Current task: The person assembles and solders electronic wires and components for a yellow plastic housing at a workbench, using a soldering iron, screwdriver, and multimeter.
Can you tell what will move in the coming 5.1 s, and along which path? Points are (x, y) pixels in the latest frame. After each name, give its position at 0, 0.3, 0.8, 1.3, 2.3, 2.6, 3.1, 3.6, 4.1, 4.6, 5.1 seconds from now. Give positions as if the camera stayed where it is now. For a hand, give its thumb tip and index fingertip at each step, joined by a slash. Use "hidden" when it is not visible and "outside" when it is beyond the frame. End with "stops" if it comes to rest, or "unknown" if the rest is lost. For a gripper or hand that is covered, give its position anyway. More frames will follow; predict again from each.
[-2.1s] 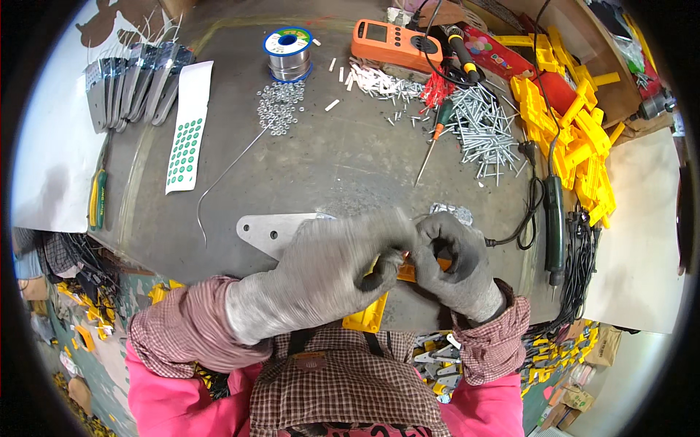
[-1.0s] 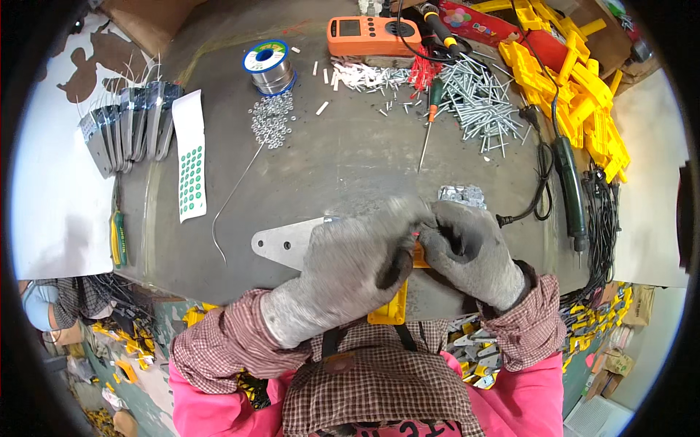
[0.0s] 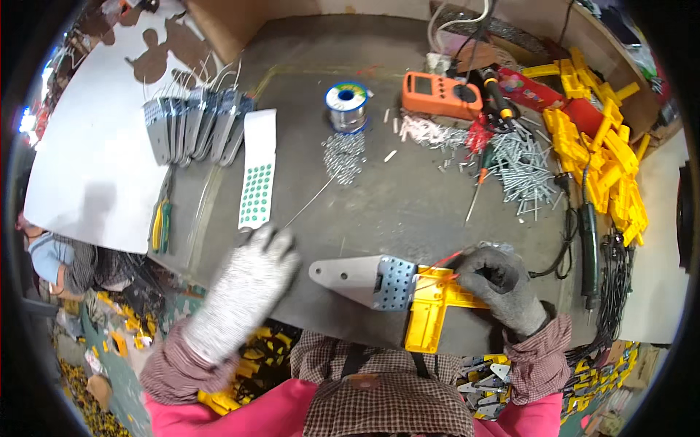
black and yellow soldering iron: (495, 95) (503, 108) (534, 181) (520, 183) (534, 186) (520, 194) (521, 190) (524, 188) (570, 140) (493, 94) (498, 97)
strand of solder wire: (301, 211) (362, 203) (432, 239) (442, 249) (454, 272) (454, 276) (450, 275) (383, 249) (312, 219) stops
black power cord: (565, 247) (509, 277) (509, 277) (509, 277) (509, 277) (509, 277) (509, 277) (509, 277) (509, 277) (535, 266) (570, 249)
red wire with white sleeve: (444, 261) (451, 265) (451, 265) (451, 265) (451, 265) (451, 265) (451, 265) (451, 265) (459, 271) (466, 277) (473, 283)
left hand: (288, 283)/(297, 263) (358, 260)/(370, 241) (425, 242)/(441, 232) (426, 249)/(445, 235) (430, 273)/(455, 245) (436, 282)/(460, 255) (439, 282)/(461, 249) (393, 284)/(423, 253) (435, 287)/(451, 272) (485, 296)/(491, 264) (467, 297)/(476, 274)
right hand: (467, 279)/(471, 272) (500, 128)/(497, 95) (552, 141)/(536, 152) (536, 142)/(522, 150) (549, 146)/(533, 152) (535, 148)/(520, 160) (539, 150)/(519, 160) (546, 147)/(527, 156) (597, 148)/(581, 138) (499, 97)/(495, 76) (492, 291)/(487, 275)

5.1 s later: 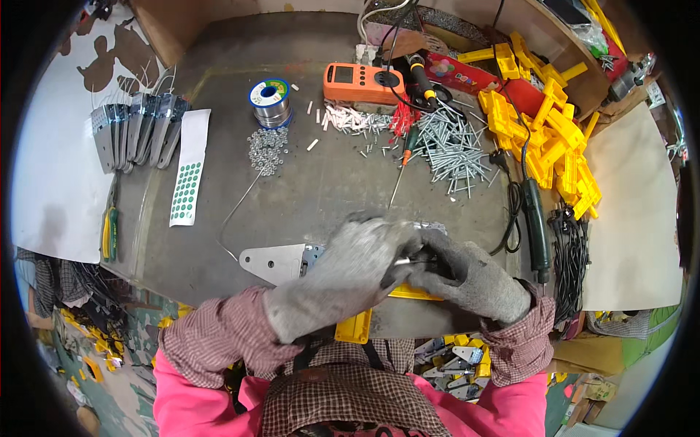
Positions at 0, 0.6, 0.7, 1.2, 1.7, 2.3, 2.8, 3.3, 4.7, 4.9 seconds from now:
yellow housing with metal heating plate: (398, 291) (373, 283) (374, 282) (364, 273) (363, 279) (380, 280) (407, 287) stops
red wire with white sleeve: (402, 261) (381, 256) (381, 251) (375, 237) (362, 255) (383, 246) (422, 255) (423, 256) hidden hidden
left hand: (399, 276)/(405, 253) (359, 289)/(366, 262) (357, 289)/(371, 263) (340, 304)/(359, 281) (344, 311)/(356, 278) (361, 301)/(369, 275) (395, 275)/(392, 257) (397, 278)/(398, 260) (401, 281)/(401, 266) (402, 280)/(402, 264)
right hand: (423, 269)/(419, 254) (407, 267)/(403, 265) (406, 263)/(401, 264) (400, 235)/(396, 224) (373, 263)/(365, 251) (397, 228)/(390, 208) (415, 262)/(413, 250) (415, 262)/(412, 260) (428, 277)/(420, 255) (425, 277)/(421, 260)

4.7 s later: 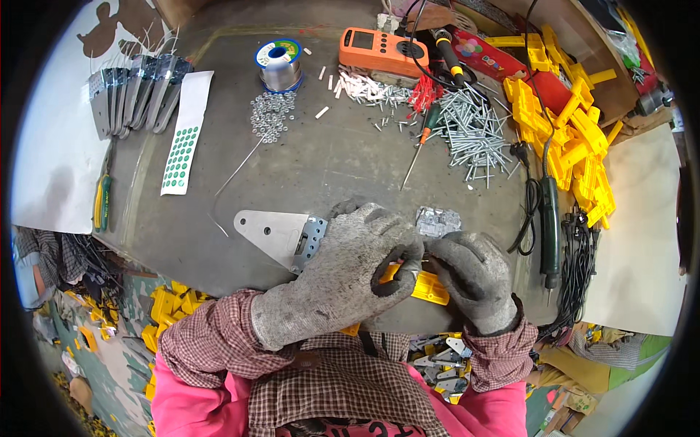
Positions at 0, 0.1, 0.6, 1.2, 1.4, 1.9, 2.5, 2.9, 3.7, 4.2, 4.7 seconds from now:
yellow housing with metal heating plate: (418, 284) (418, 284) (418, 284) (418, 284) (418, 284) (418, 284) (345, 245) (306, 258) (320, 249) (323, 249) (413, 284)
black and yellow soldering iron: (448, 55) (448, 55) (448, 55) (448, 55) (448, 55) (448, 55) (448, 55) (448, 55) (448, 55) (531, 76) (515, 166)
black power cord: (529, 223) (530, 223) (530, 223) (531, 223) (530, 222) (532, 223) hidden hidden hidden hidden (460, 266)
red wire with white sleeve: hidden hidden (427, 262) (424, 261) (423, 262) (428, 263) hidden hidden hidden hidden (410, 243)
left hand: (408, 273)/(410, 257) (410, 273)/(412, 255) (407, 276)/(413, 257) (408, 275)/(409, 255) (405, 274)/(408, 253) (405, 275)/(411, 255) (428, 272)/(422, 254) (421, 270)/(401, 254) (404, 266)/(404, 247) (418, 256)/(419, 231) (398, 279)/(403, 258)
right hand: (437, 270)/(431, 245) (433, 270)/(432, 251) (428, 269)/(427, 261) (426, 267)/(425, 261) (424, 266)/(425, 259) (426, 272)/(430, 244) (227, 215)/(254, 201) (253, 175)/(263, 165) (471, 117)/(469, 91) (532, 85)/(524, 74) (546, 142)/(524, 140)

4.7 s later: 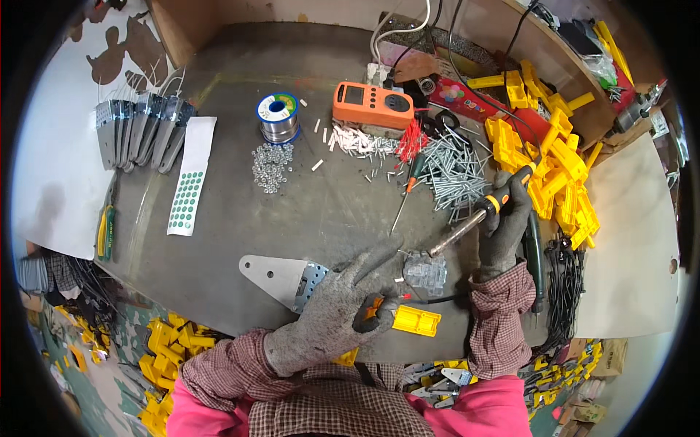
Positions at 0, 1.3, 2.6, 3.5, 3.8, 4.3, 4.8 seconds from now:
yellow housing with metal heating plate: (400, 317) (404, 316) (404, 316) (321, 287) (317, 276) (318, 263) (314, 266)
black and yellow soldering iron: (491, 204) (471, 212) (470, 211) (437, 92) hidden hidden hidden
left hand: (388, 314)/(391, 295) (386, 319)/(391, 296) (384, 316)/(389, 295) (388, 300)/(395, 281) (411, 292)/(409, 263) (413, 277)/(409, 260) (412, 282)/(407, 257)
right hand: (521, 177)/(501, 178) (497, 174)/(480, 179) (492, 175)/(477, 175) (414, 94)/(408, 80) (426, 145)/(421, 125) (471, 166)/(471, 150) (466, 170)/(458, 164)

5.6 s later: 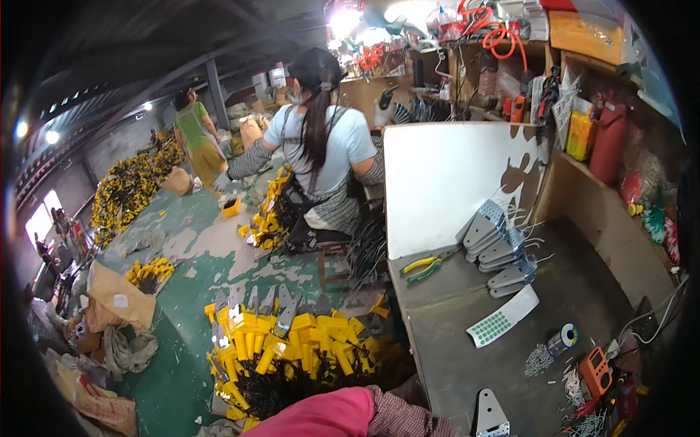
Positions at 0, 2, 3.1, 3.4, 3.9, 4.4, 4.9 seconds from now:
yellow housing with metal heating plate: (492, 423) outside outside outside outside outside outside
left hand: outside (510, 424)/(525, 419) (474, 372)/(476, 364) outside outside outside outside
right hand: (590, 426)/(604, 414) outside unknown

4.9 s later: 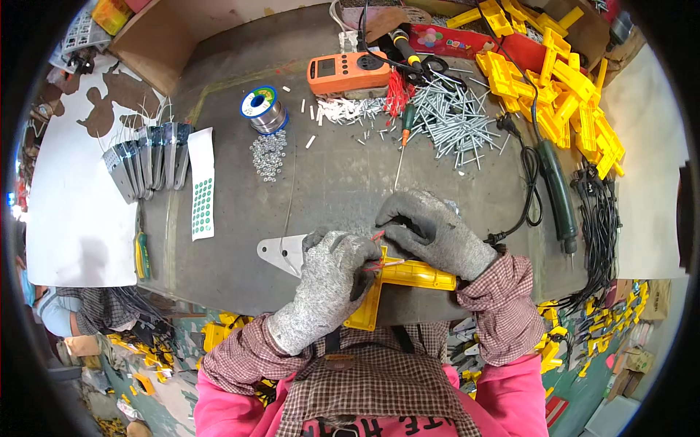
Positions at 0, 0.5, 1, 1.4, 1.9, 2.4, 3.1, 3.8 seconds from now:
yellow housing with metal heating plate: (383, 271) (389, 267) (362, 227) (360, 229) (361, 229) (361, 228) (360, 263) (367, 239)
green and orange screwdriver: (406, 135) (406, 135) (416, 142) (414, 184) (394, 224) (381, 228) (389, 151) (394, 91)
black power cord: (530, 199) (530, 199) (530, 199) (530, 199) (530, 199) (530, 199) (523, 187) (491, 180)
red wire with white sleeve: (378, 235) (381, 237) (383, 208) (383, 208) (383, 208) (383, 208) hidden hidden
left hand: (369, 275)/(377, 256) (369, 284)/(383, 261) (371, 272)/(372, 251) (369, 285)/(371, 264) (367, 288)/(372, 262) (367, 290)/(371, 263) (429, 187)/(424, 85) (386, 275)/(370, 225)
right hand: (392, 234)/(390, 221) (401, 223)/(398, 208) (440, 125)/(425, 115) (420, 197)/(416, 189) (391, 238)/(386, 220) (374, 242)/(371, 226) (399, 200)/(387, 177) (462, 236)/(460, 217)

